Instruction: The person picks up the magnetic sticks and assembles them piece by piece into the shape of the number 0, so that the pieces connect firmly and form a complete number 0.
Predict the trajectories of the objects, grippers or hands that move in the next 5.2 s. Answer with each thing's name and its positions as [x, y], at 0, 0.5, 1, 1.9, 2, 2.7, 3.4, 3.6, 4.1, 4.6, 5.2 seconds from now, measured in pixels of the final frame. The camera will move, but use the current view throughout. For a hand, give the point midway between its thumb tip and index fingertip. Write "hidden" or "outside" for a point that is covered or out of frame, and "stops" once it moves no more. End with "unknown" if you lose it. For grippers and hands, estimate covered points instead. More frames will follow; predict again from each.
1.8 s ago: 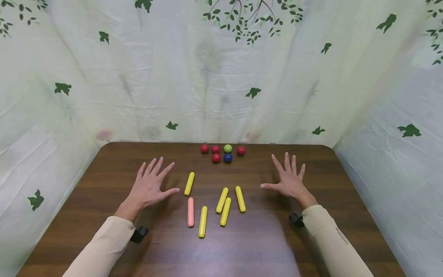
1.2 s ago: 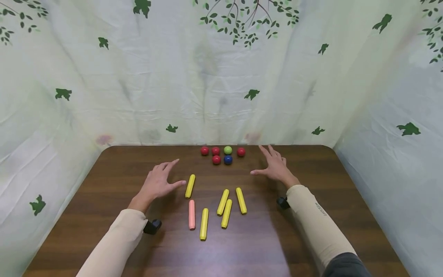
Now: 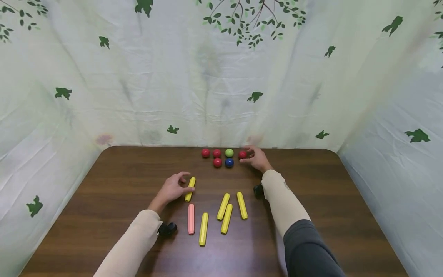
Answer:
yellow magnetic stick: [190, 189] [190, 188] [189, 188] [204, 178] [205, 177] [212, 173] stops
red magnetic ball: [242, 155] [242, 154] [242, 154] [242, 155] [243, 155] [243, 155] [243, 155] [244, 155] [248, 158] [243, 165] [235, 172]
left hand: [186, 182] [186, 183] [185, 185] [199, 178] [201, 178] [207, 174] stops
right hand: [235, 154] [233, 154] [234, 155] [235, 155] [234, 155] [235, 155] [235, 155] [236, 155] [240, 158] [236, 165] [228, 172]

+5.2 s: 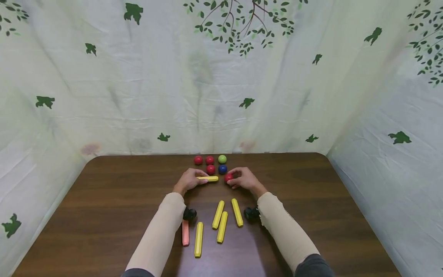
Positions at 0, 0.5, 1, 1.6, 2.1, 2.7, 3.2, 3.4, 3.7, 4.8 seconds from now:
red magnetic ball: [198, 160] [198, 160] [198, 160] [198, 160] [198, 160] [198, 160] [198, 160] [198, 160] [199, 159] [191, 167]
left hand: [202, 179] [201, 179] [202, 179] [201, 179] [196, 180] [188, 174] [189, 161] [193, 158] [196, 159] [188, 167]

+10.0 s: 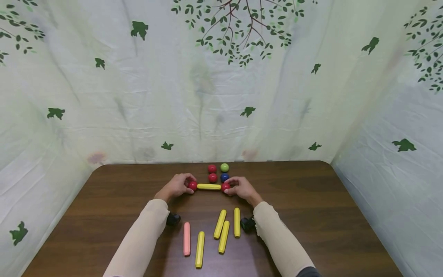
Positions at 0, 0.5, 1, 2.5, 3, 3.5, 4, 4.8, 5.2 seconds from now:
pink magnetic stick: [187, 239] [187, 239] [187, 239] [186, 237] [183, 237] [182, 227] [183, 213] [188, 205] [188, 205]
left hand: [188, 186] [188, 190] [187, 191] [182, 230] [179, 234] [176, 223] [177, 209] [183, 201] [183, 201]

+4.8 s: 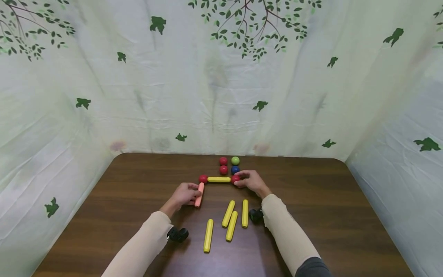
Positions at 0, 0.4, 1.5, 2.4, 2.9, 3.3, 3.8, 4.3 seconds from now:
red magnetic ball: [224, 170] [224, 170] [224, 170] [224, 170] [222, 170] [220, 167] [205, 185] [198, 204]
left hand: [194, 191] [194, 191] [205, 170] [219, 170] [219, 171] [217, 168] [202, 186] [194, 206]

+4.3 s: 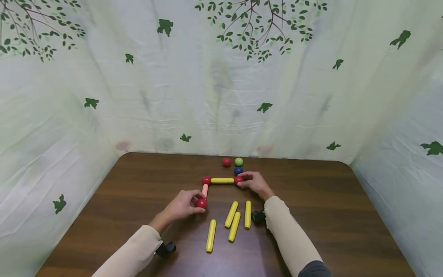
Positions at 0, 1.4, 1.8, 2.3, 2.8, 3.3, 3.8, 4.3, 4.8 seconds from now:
red magnetic ball: [201, 204] [198, 216] [198, 215] [200, 213] stops
left hand: [198, 206] [195, 216] [196, 216] [197, 215] [198, 213] [198, 212] [197, 212] [195, 208] [202, 217]

